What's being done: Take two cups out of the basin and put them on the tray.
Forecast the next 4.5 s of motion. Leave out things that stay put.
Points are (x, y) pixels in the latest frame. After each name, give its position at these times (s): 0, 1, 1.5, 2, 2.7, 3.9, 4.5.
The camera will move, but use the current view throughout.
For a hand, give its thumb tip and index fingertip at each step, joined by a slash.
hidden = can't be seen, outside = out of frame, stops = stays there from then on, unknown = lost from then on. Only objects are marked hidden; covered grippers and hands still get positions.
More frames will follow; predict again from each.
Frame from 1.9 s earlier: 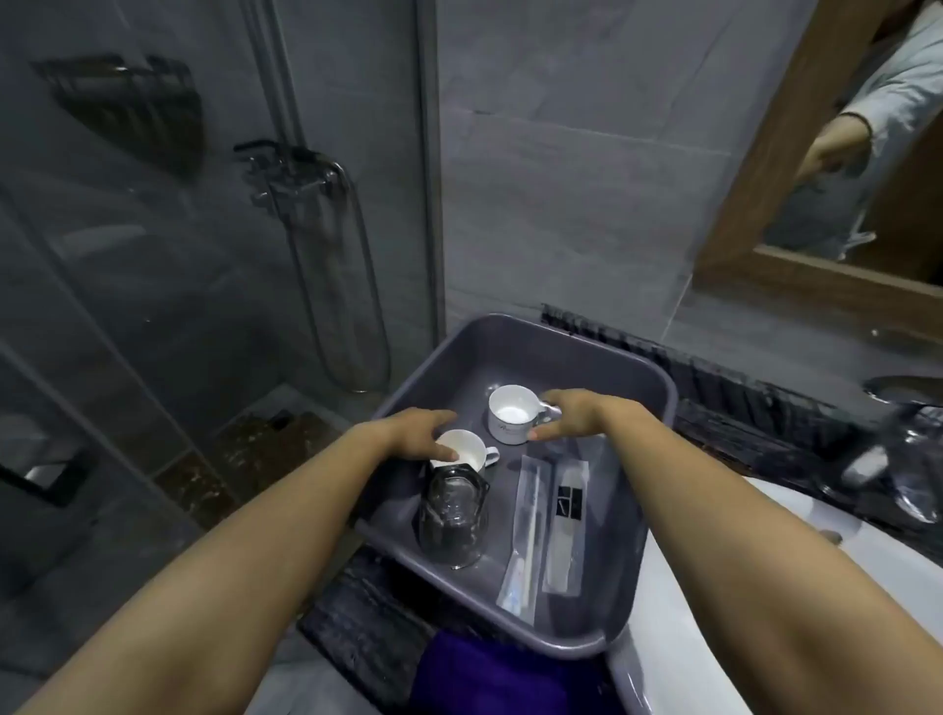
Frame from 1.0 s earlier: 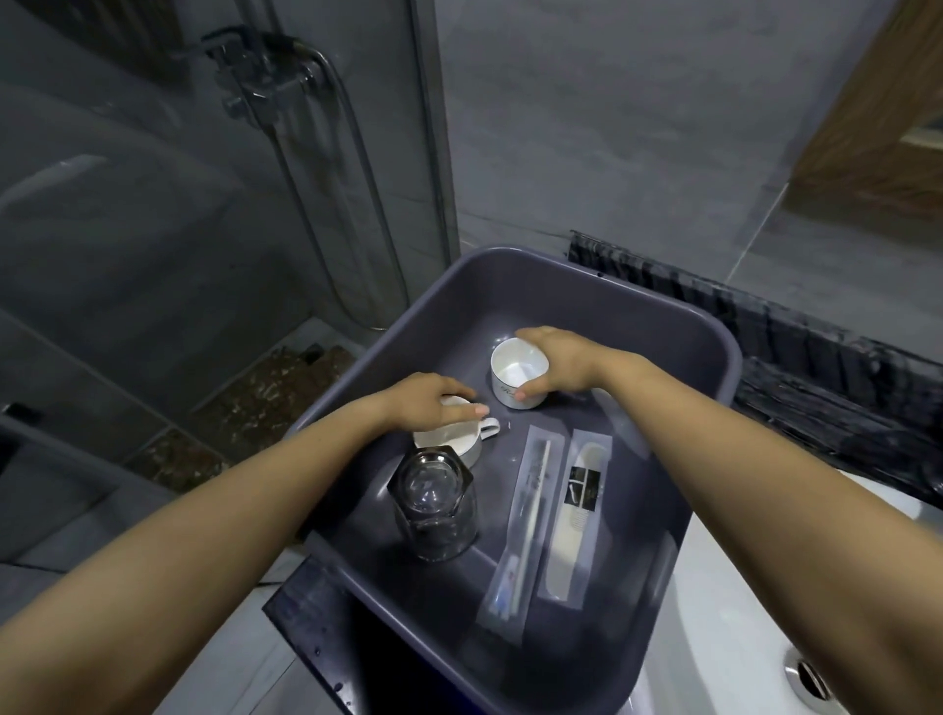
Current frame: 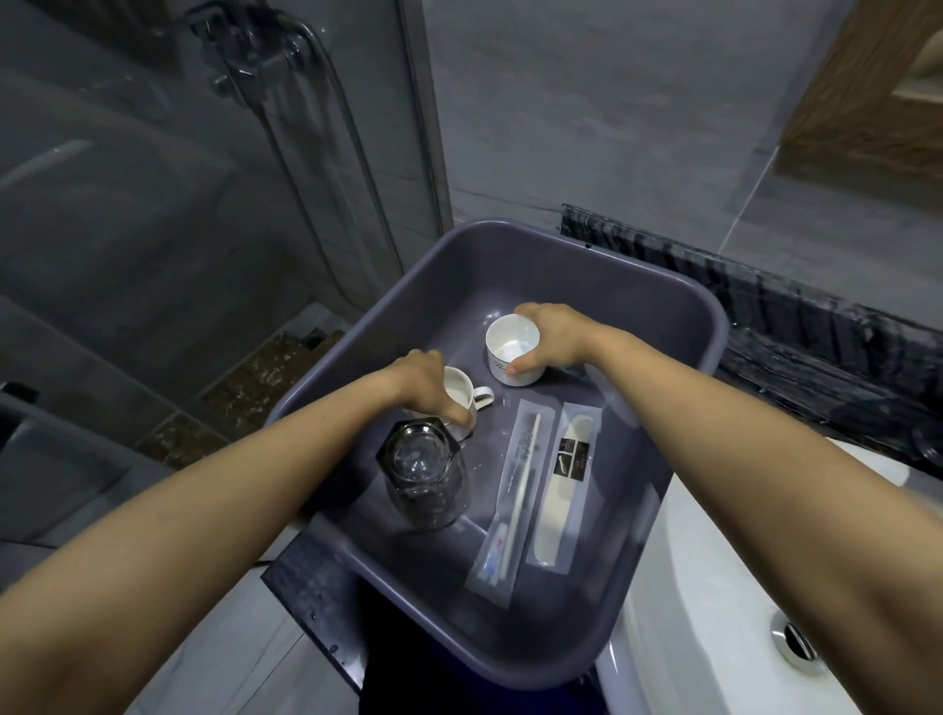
white cup: (454, 401) (581, 339) outside outside outside stops
white cup: (514, 349) (803, 330) hidden hidden outside outside hidden
left hand: (475, 425)/(437, 379) (635, 363)/(578, 306) outside outside outside outside outside
right hand: (505, 371)/(512, 328) (766, 360)/(803, 309) unknown

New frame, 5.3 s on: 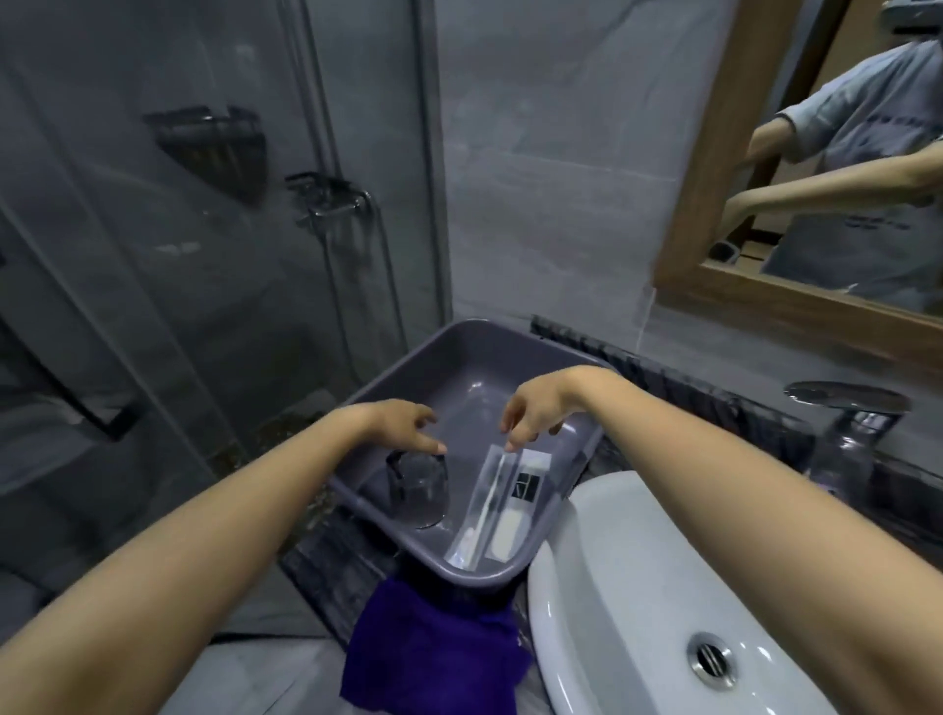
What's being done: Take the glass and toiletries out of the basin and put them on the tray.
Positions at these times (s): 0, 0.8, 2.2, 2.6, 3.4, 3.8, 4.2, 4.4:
clear faceted glass: (418, 485) (428, 452) (439, 448) (447, 442) (744, 362) outside outside outside
toothbrush packet: (482, 507) (482, 520) (495, 491) (527, 423) (929, 394) outside outside outside
comb packet: (520, 506) (520, 506) (508, 502) (540, 434) outside outside outside outside
left hand: (446, 451)/(433, 417) (443, 474)/(434, 426) (443, 474)/(444, 420) (458, 464)/(445, 416) (753, 379)/(744, 293) outside outside outside
right hand: (506, 448)/(505, 436) (494, 465)/(499, 453) (524, 439)/(523, 432) (551, 381)/(548, 379) outside outside outside outside

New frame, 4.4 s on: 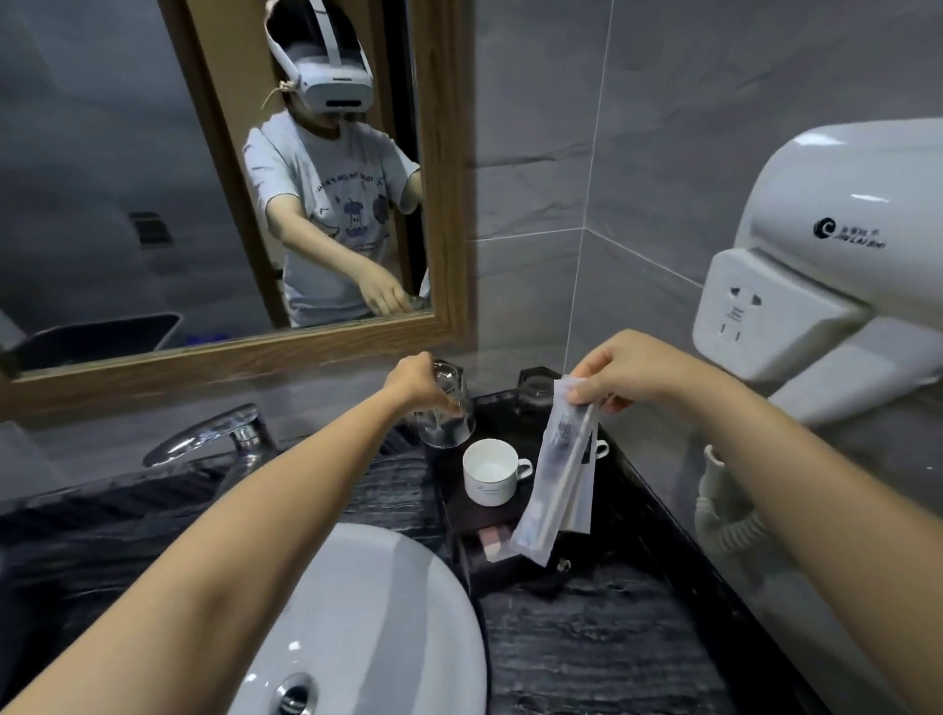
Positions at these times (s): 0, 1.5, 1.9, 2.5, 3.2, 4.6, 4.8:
clear faceted glass: (445, 405) (471, 412) stops
toothbrush packet: (554, 469) (546, 473) (525, 462) (467, 414) (459, 504) (536, 594) (535, 593)
comb packet: (581, 481) (566, 482) (549, 471) (491, 433) (487, 524) (575, 612) (576, 608)
dark tray drawer: (548, 547) (548, 547) (548, 547) (548, 547) (548, 543) (590, 587) (590, 587)
left hand: (468, 414)/(436, 376) (498, 421)/(468, 385) (499, 387)/(483, 363) (487, 387)/(496, 391) (472, 470)/(477, 473) (541, 556)/(552, 555) (535, 553)/(543, 554)
right hand: (571, 398)/(563, 396) (560, 412)/(552, 410) (543, 397)/(535, 392) (482, 329)/(482, 326) (539, 549)/(545, 529) (573, 576)/(566, 589) (568, 586)/(562, 580)

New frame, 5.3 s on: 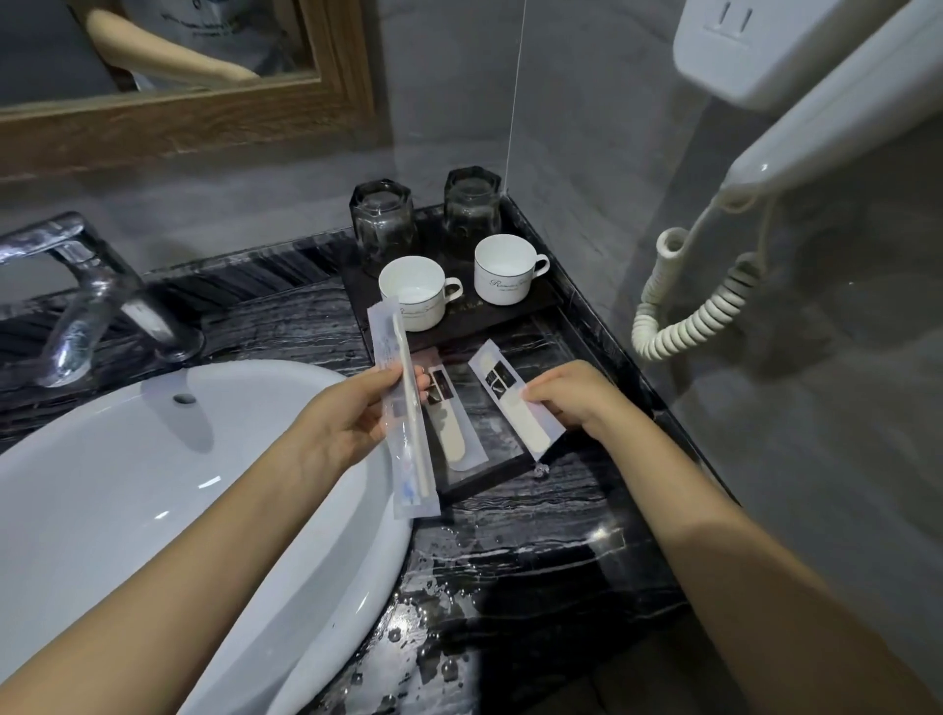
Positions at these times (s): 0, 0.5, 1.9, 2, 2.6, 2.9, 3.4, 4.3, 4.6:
toothbrush packet: (404, 410) (375, 401) (490, 342) (481, 337) (497, 332) (499, 340) (549, 398) (515, 388) (514, 387)
comb packet: (516, 398) (478, 395) stops
left hand: (407, 370)/(423, 371) (377, 361)/(393, 363) (474, 332)/(476, 331) (480, 319)/(481, 325) (475, 307)/(493, 302) (475, 315)/(491, 309) (465, 343)/(462, 329) (468, 368)/(465, 326) (468, 368)/(465, 324)
right hand: (526, 396)/(523, 398) (497, 393)/(490, 397) (520, 377)/(522, 381) (525, 382)/(532, 381) (522, 353)/(516, 353) (529, 362)/(526, 362) (572, 405)/(567, 407) (541, 388)/(522, 394) (544, 391)/(526, 402)

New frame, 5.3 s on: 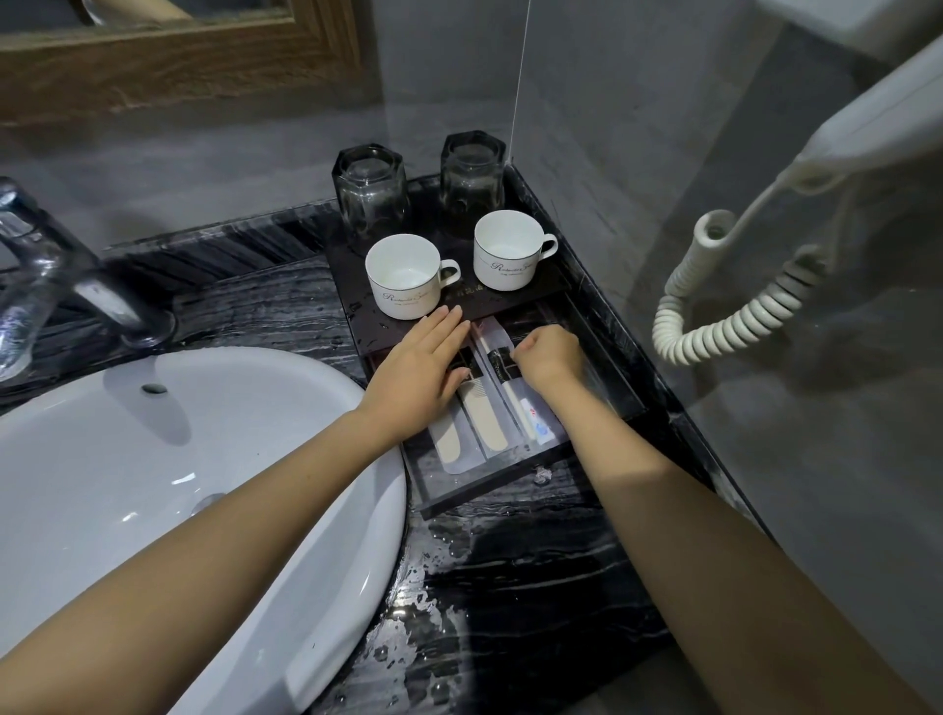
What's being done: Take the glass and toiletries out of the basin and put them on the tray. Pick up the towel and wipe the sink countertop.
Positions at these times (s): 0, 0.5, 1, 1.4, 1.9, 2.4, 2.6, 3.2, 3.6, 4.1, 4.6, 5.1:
dark tray drawer: (516, 398) (516, 398) (513, 400) (510, 388) (487, 348) (474, 330) (474, 335) (477, 334) (477, 334) hidden hidden hidden
left hand: (466, 363)/(465, 312) (434, 378)/(433, 330) (412, 377)/(396, 322) (414, 369)/(397, 320) (417, 370)/(396, 322) (418, 375)/(396, 320) (416, 382)/(393, 323) (287, 468)/(274, 407) outside outside outside outside
right hand: (520, 349)/(517, 357) (527, 422)/(528, 397) (535, 480)/(547, 466) (525, 439)/(535, 437) (489, 367)/(497, 368) (473, 339)/(486, 340) (464, 350)/(487, 336) (398, 406)/(449, 355) outside/(125, 638) outside outside outside

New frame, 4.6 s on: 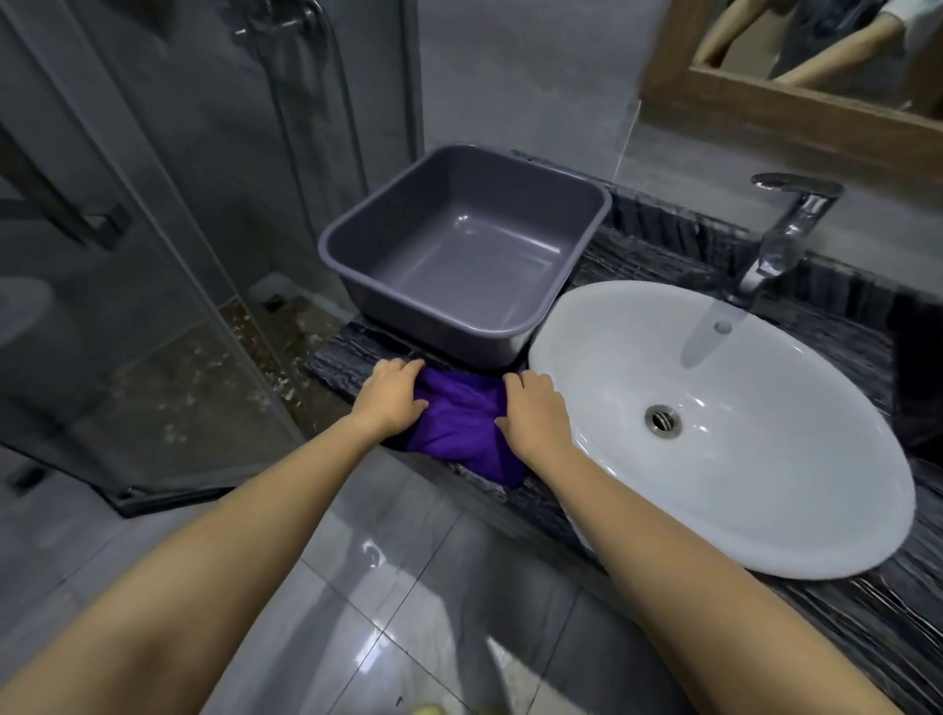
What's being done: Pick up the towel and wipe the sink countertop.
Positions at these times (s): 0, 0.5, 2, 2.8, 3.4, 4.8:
purple towel: (461, 423) (464, 427) (461, 426) (460, 428) (454, 428) outside
left hand: (428, 401)/(417, 358) (436, 387)/(431, 380) (448, 407)/(461, 413) (409, 389)/(426, 393) (431, 385)/(421, 370) outside
right hand: (500, 412)/(509, 384) (500, 418)/(512, 400) (500, 426)/(482, 407) (507, 414)/(509, 416) (503, 400)/(509, 385) outside

